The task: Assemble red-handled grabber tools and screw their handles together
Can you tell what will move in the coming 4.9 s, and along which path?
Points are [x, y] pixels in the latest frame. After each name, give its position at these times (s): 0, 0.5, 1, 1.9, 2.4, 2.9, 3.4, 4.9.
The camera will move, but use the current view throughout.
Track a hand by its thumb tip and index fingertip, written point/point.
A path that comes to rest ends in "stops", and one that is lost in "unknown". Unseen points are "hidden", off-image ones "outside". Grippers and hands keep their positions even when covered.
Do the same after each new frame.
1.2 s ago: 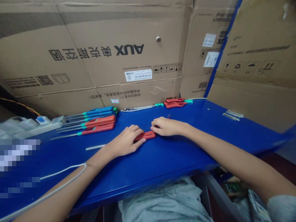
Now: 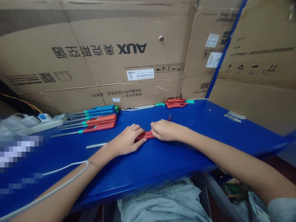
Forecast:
left hand: [147, 139]/[145, 137] [147, 139]/[146, 136] [147, 139]/[146, 137] [147, 139]/[146, 135] [147, 139]/[146, 135] [147, 139]/[146, 135] [147, 139]/[146, 136] [142, 142]/[154, 134]
right hand: [152, 131]/[155, 132] [154, 131]/[156, 134] [153, 132]/[155, 132] [156, 132]/[156, 133] [155, 131]/[156, 134] [154, 132]/[155, 133] [153, 131]/[156, 133] [165, 123]/[162, 120]

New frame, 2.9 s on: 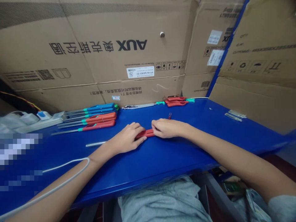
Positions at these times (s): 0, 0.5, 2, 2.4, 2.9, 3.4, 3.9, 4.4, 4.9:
small screwdriver with clear purple and red handle: [170, 117] [170, 117] [165, 119] [159, 114] [158, 114] [155, 115] [154, 115] stops
left hand: [147, 137]/[146, 134] [147, 137]/[146, 134] [142, 141]/[154, 132] [149, 139]/[155, 133] [149, 139]/[154, 134] [149, 138]/[152, 135] stops
right hand: [154, 130]/[155, 131] [153, 129]/[156, 132] [165, 122]/[162, 119] [158, 114]/[159, 110] [153, 119]/[153, 112] [153, 120]/[151, 113] [152, 123]/[150, 117] [151, 125]/[152, 122] [150, 125]/[153, 123]

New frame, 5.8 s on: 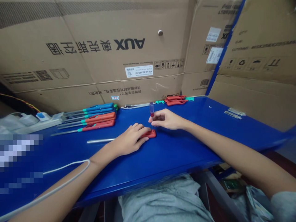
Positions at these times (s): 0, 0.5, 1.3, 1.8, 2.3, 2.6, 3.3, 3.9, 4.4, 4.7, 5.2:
small screwdriver with clear purple and red handle: [152, 115] [152, 115] [152, 115] [152, 115] [138, 119] [138, 114] [156, 122] [153, 113] stops
right hand: [151, 124]/[150, 123] [151, 125]/[151, 124] [149, 126]/[153, 124] [148, 127]/[153, 125] [149, 126]/[151, 125] [149, 124]/[146, 121] [155, 123]/[156, 123] [150, 114]/[153, 113] stops

